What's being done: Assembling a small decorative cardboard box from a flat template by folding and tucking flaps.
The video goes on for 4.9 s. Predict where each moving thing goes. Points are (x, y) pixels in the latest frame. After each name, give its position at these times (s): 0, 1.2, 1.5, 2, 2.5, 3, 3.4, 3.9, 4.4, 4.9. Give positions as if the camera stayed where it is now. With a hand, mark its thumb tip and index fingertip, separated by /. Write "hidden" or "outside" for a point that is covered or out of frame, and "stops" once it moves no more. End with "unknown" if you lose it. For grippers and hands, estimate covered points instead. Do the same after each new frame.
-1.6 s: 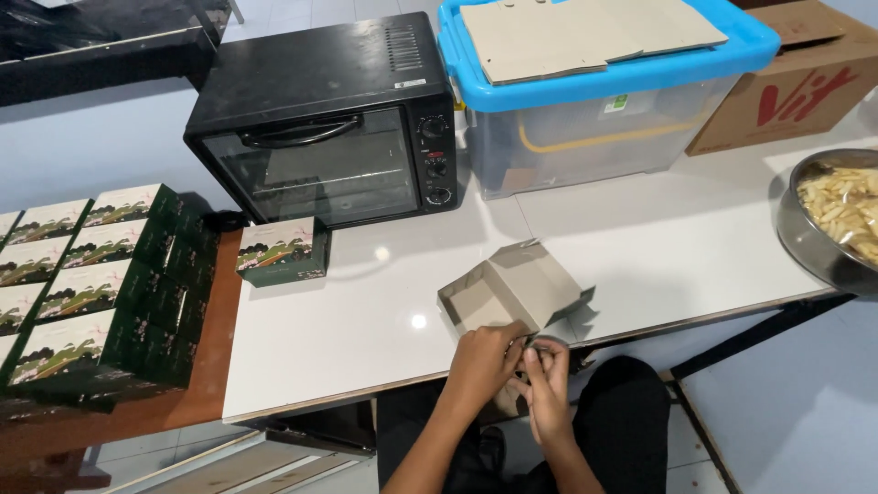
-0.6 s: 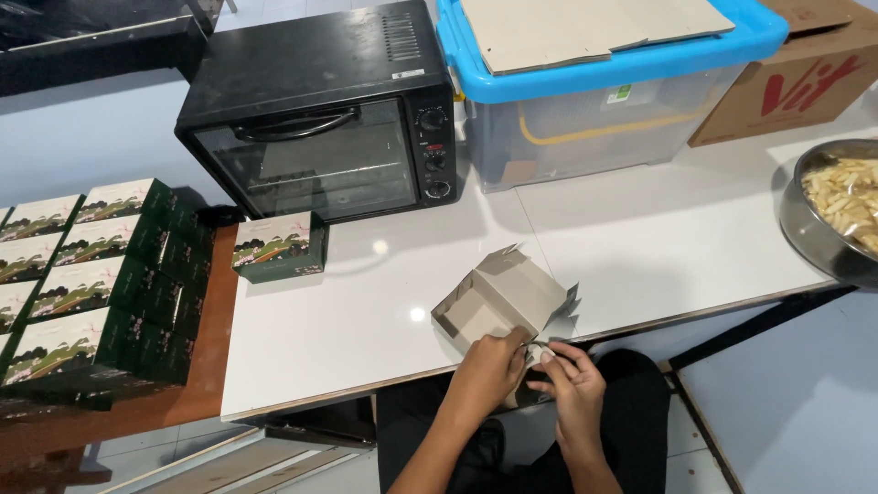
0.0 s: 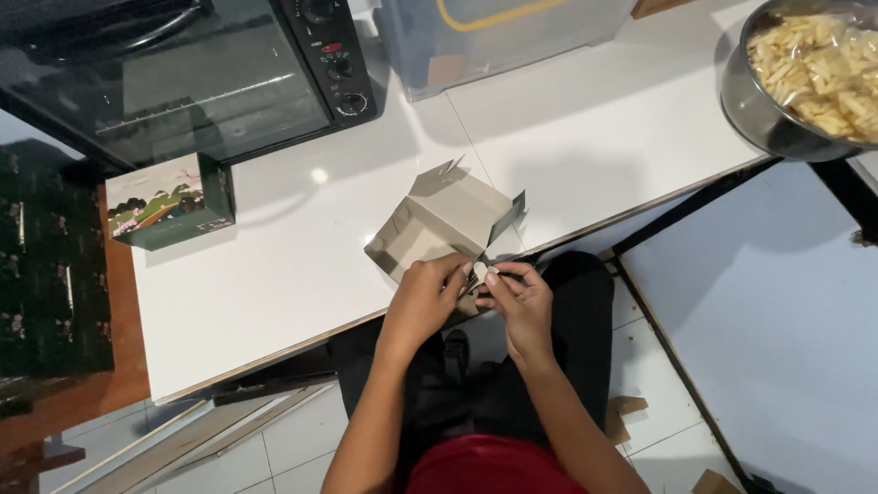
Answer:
green decorative cardboard box: (446, 233) (453, 238) (454, 237) (449, 232) (467, 223) (409, 209) (425, 218) (431, 210) (444, 214) (468, 227)
left hand: (469, 268)/(478, 267) (477, 280)/(489, 268) (479, 286)/(482, 276) (471, 270)/(469, 281) (446, 263)/(452, 250) (364, 226)/(321, 191) (401, 244)/(389, 214) (409, 259)/(395, 247) (411, 262)/(409, 249) (441, 278)/(437, 267)
right hand: (487, 275)/(495, 267) (486, 275)/(488, 265) (486, 273)/(494, 264) (494, 267)/(505, 235) (500, 226)/(526, 183) (451, 182)/(451, 144) (406, 200)/(402, 188) (413, 235)/(417, 233) (421, 246)/(423, 246) (445, 252)/(453, 256)

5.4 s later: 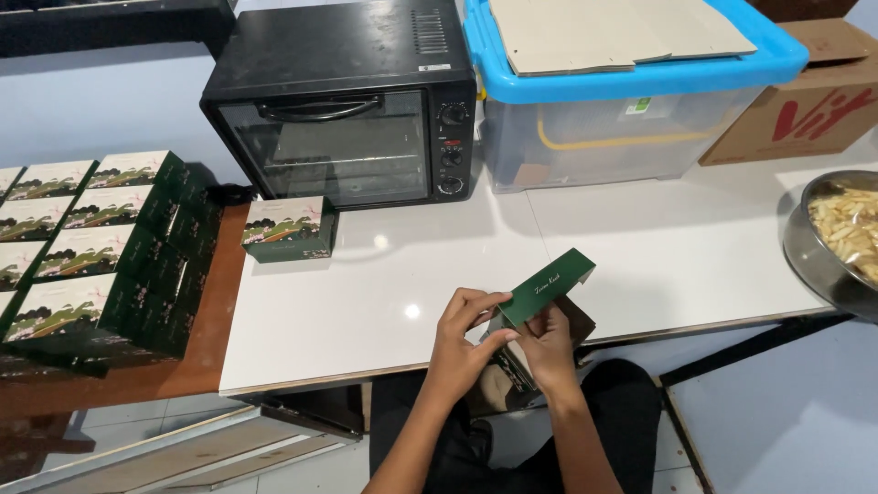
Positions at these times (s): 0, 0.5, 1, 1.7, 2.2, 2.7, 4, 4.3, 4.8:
green decorative cardboard box: (542, 313) (516, 303) (509, 300) (511, 311) (511, 311) (507, 312) (513, 325) (513, 341) (524, 338)
left hand: (520, 329)/(509, 294) (472, 290)/(464, 266) (535, 328)/(525, 306) (540, 329)/(530, 301) (539, 330)/(528, 304) (528, 327)/(533, 314) (453, 321)/(473, 292) (482, 379)/(478, 299) (505, 400)/(490, 300)
right hand: (507, 316)/(509, 290) (551, 316)/(627, 270) (540, 316)/(555, 282) (562, 329)/(558, 325) (557, 331)/(555, 327) (527, 328)/(548, 299) (564, 331)/(572, 271) (543, 416)/(568, 311) (602, 338)/(579, 301)

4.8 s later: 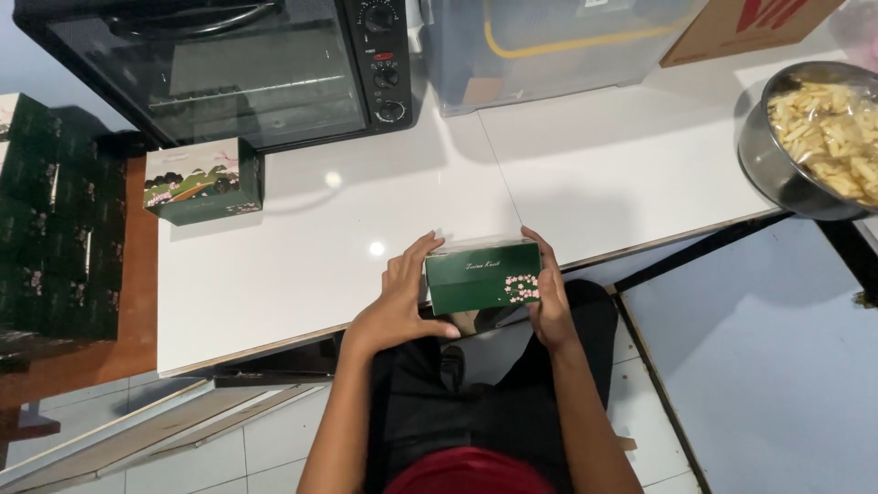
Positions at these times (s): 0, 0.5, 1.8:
green decorative cardboard box: (483, 276) (434, 245) (285, 163)
left hand: (467, 342)/(443, 240) (418, 307)/(388, 227) (342, 284)/(342, 272)
right hand: (562, 267)/(538, 229) (467, 276)/(458, 245) (322, 186)/(299, 149)

